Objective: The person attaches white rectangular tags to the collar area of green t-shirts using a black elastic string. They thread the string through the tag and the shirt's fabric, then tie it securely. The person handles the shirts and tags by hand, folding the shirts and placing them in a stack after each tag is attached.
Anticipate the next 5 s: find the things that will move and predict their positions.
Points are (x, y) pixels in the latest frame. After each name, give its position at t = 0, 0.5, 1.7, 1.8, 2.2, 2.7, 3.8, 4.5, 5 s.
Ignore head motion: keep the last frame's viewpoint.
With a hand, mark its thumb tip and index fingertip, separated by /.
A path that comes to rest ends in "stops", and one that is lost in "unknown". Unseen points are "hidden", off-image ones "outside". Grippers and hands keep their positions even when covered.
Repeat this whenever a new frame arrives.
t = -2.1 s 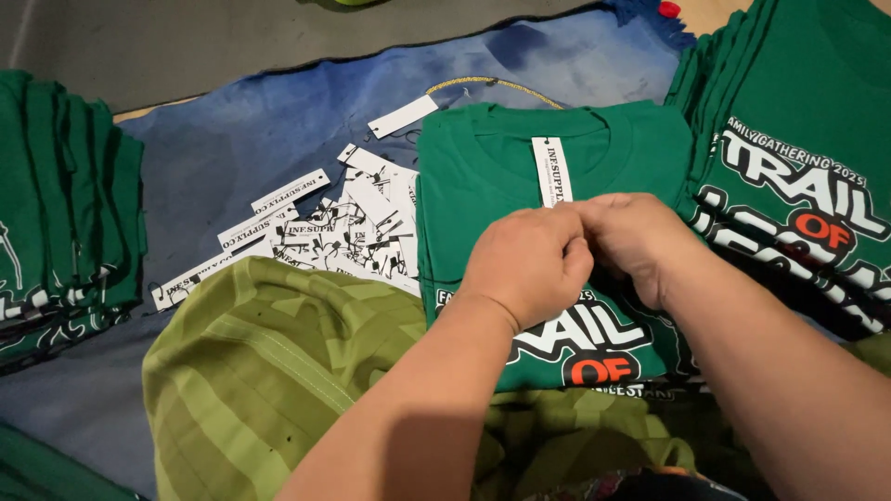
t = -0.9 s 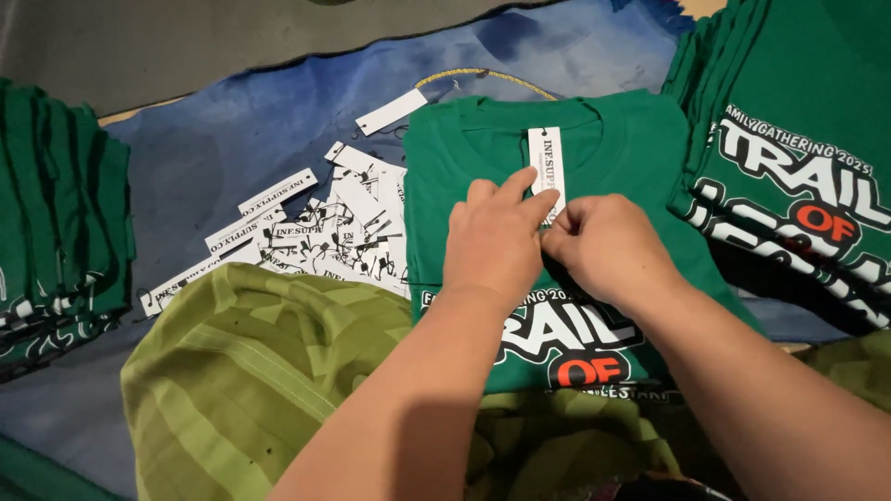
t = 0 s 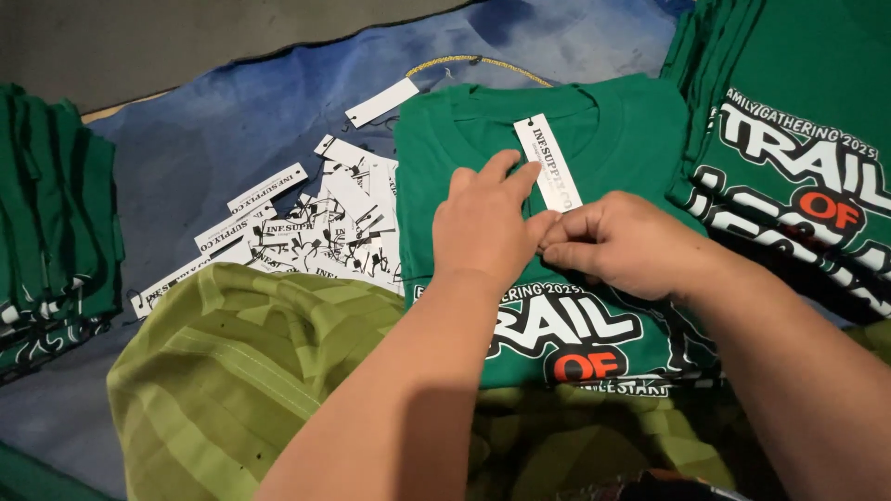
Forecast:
white tag with black string: (548, 164) (533, 148) (538, 150) (537, 148) (527, 145) (545, 131) (532, 139) stops
left hand: (544, 214)/(531, 170) (534, 190)/(530, 162) (527, 200)/(531, 179) (527, 202)/(530, 169) (508, 197)/(510, 123) (517, 194)/(516, 191) (539, 198)/(530, 184) (520, 180)/(501, 142) (522, 167)/(483, 131)
right hand: (558, 258)/(549, 263) (559, 260)/(549, 259) (550, 173)/(565, 181) (548, 171)/(563, 178) (529, 172)/(544, 179) (531, 153)/(553, 162) (552, 185)/(560, 183) (573, 171)/(573, 140) (554, 159)/(564, 125)

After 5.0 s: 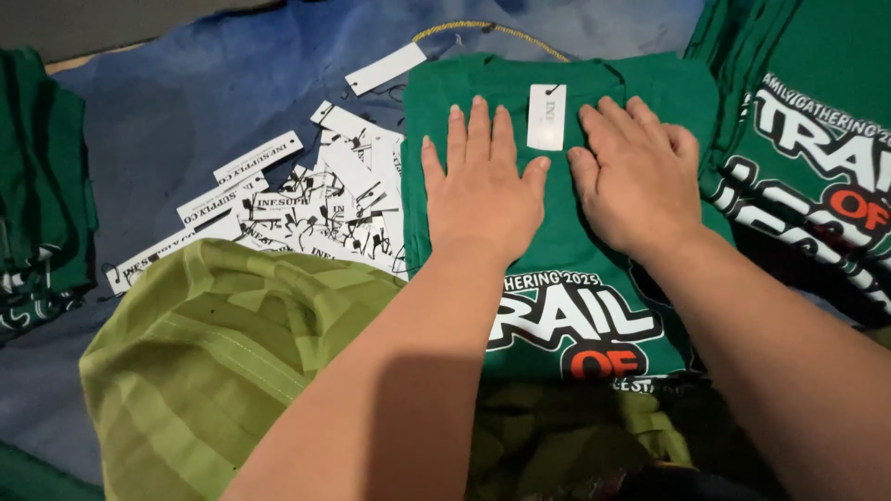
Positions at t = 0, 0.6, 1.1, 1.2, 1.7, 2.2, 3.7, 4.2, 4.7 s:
green printed t-shirt: (564, 230) (564, 230) (564, 230) (580, 224) (584, 219) (598, 225) (597, 224) (597, 237) (607, 241)
white tag with black string: (546, 117) (546, 117) (546, 117) (546, 117) (546, 117) (546, 117) (564, 128) (571, 134) (584, 138)
left hand: (541, 157)/(498, 115) (590, 265)/(539, 181) (602, 361)/(598, 281) (598, 317)/(591, 275) (572, 250)/(561, 249) (581, 268)/(557, 265) (476, 248)/(431, 226) (485, 241)/(445, 230) (507, 219)/(477, 227)
right hand: (574, 150)/(586, 112) (589, 215)/(604, 154) (606, 244)/(597, 192) (609, 244)/(603, 205) (677, 210)/(715, 216) (689, 223)/(687, 253) (740, 247)/(745, 169) (762, 216)/(781, 196) (739, 224)/(737, 189)

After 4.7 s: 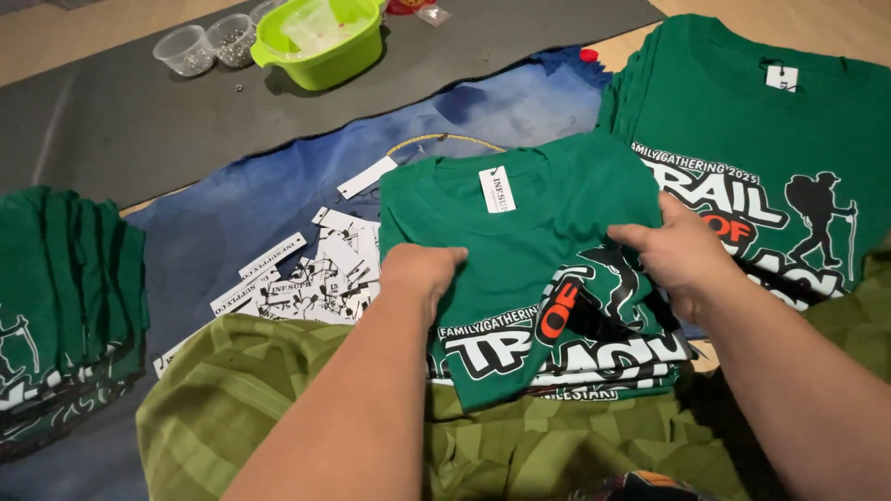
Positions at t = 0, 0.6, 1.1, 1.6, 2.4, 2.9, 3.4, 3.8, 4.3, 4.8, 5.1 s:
green printed t-shirt: (522, 257) (595, 243) (751, 165) (721, 186) (713, 181) (737, 174) stops
white tag with black string: (496, 189) (576, 153) (795, 44) (758, 88) stops
green printed t-shirt: hidden (473, 267) (473, 267) (473, 267) (473, 267) (473, 267) (473, 267) (473, 267) (526, 256) (565, 296) (544, 335)
left hand: (458, 256)/(440, 267) (549, 210)/(542, 189) (708, 94)/(663, 65) (623, 191)/(607, 190) (598, 197)/(569, 173) (614, 249)/(570, 203) (601, 383)/(573, 281) (571, 340)/(572, 320) (515, 328)/(525, 318) (540, 353)/(536, 345) (478, 268)/(474, 261)
right hand: (620, 235)/(619, 211) (664, 187)/(668, 135) outside (814, 227)/(877, 192) (798, 233)/(850, 194) (659, 255)/(702, 204) (591, 313)/(578, 273) (574, 320)/(566, 315) (601, 299)/(594, 311) (638, 335)/(652, 345) (553, 283)/(566, 294)

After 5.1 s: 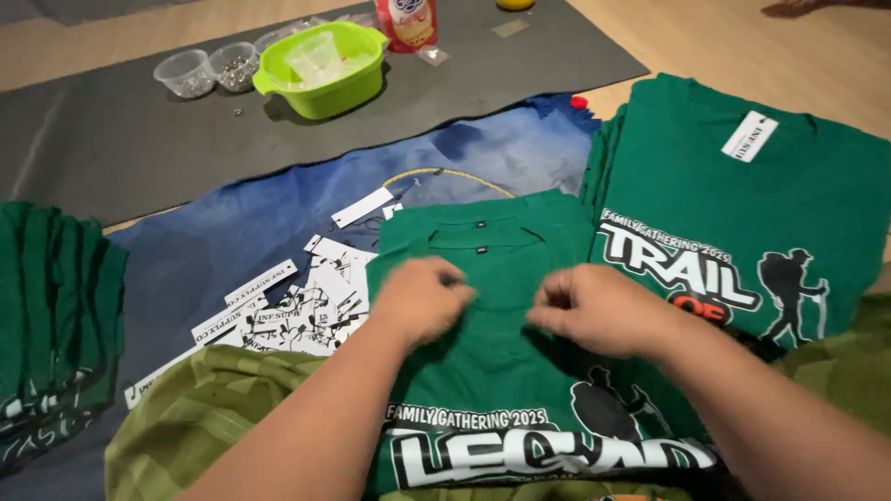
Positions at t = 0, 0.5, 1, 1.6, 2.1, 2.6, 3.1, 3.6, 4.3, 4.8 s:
green printed t-shirt: (522, 373) (498, 342) stops
white tag with black string: hidden (341, 263) (398, 184) (532, 258) (533, 261) (536, 263) (534, 277) (540, 255) stops
left hand: (463, 294)/(460, 285) (353, 295)/(354, 293) (373, 223)/(369, 206) (483, 262)/(486, 258) (473, 251)/(473, 250) (486, 258)/(485, 255) (506, 279)/(498, 265) (500, 281)/(514, 278) (513, 280)/(518, 269) (514, 277)/(519, 265)
right hand: (536, 318)/(549, 328) (484, 327)/(480, 273) (485, 324)/(495, 257) (523, 285)/(518, 254) (534, 276)/(521, 259) (544, 271)/(527, 260) (538, 298)/(523, 278) (543, 277)/(535, 251) (512, 315)/(516, 244) (510, 289)/(517, 259)

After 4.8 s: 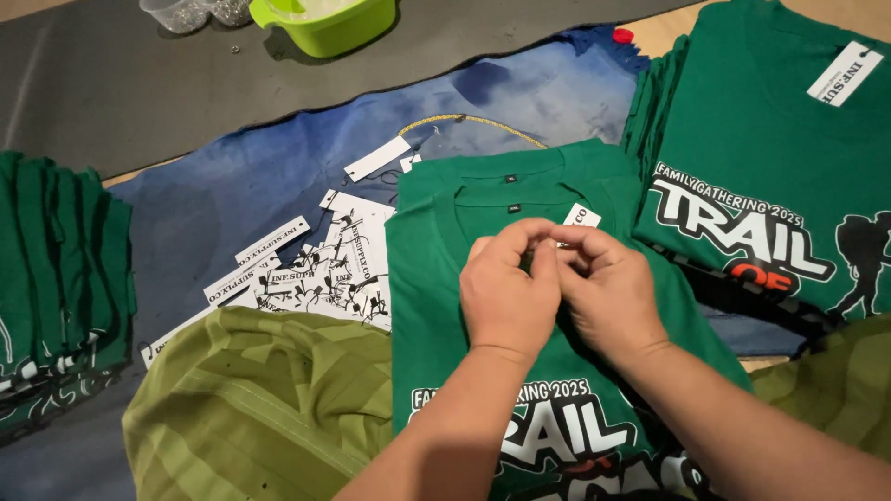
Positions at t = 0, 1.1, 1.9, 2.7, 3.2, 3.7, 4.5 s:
green printed t-shirt: (550, 355) (550, 355) (550, 355) (550, 355) (550, 355) (550, 355) (527, 308)
white tag with black string: (576, 223) hidden (581, 205) (488, 263) (565, 272) (568, 274) (580, 276)
left hand: (545, 251)/(552, 237) (543, 261)/(547, 260) (522, 231)/(529, 226) (474, 223)/(460, 220) (512, 249)/(494, 221) (550, 272)/(534, 237) (505, 186)/(510, 177)
right hand: (540, 263)/(548, 230) (575, 212)/(566, 210) (535, 237)/(522, 236) (577, 242)/(569, 235) (625, 231)/(616, 225) (598, 244)/(593, 235) (551, 170)/(546, 170)

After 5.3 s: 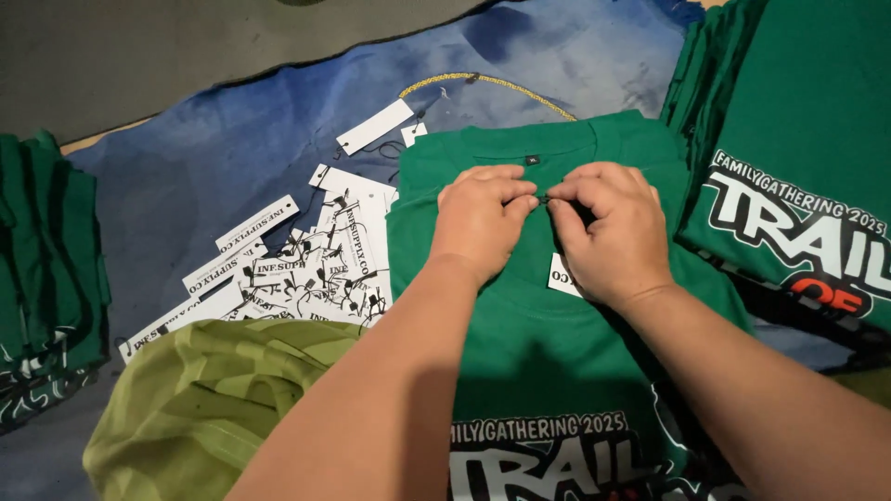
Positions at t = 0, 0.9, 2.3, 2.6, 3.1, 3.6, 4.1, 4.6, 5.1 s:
white tag with black string: (567, 276) (563, 273) (594, 276) (597, 276) (599, 277) (599, 275) (602, 276) (597, 277) (590, 275)
right hand: (555, 204)/(551, 200) (552, 200)/(544, 195) (541, 197)/(540, 184) (541, 200)/(542, 195) (540, 194)/(541, 190) (558, 187)/(555, 184) (563, 192)/(559, 189) (573, 193)/(568, 191) (575, 193)/(569, 193)

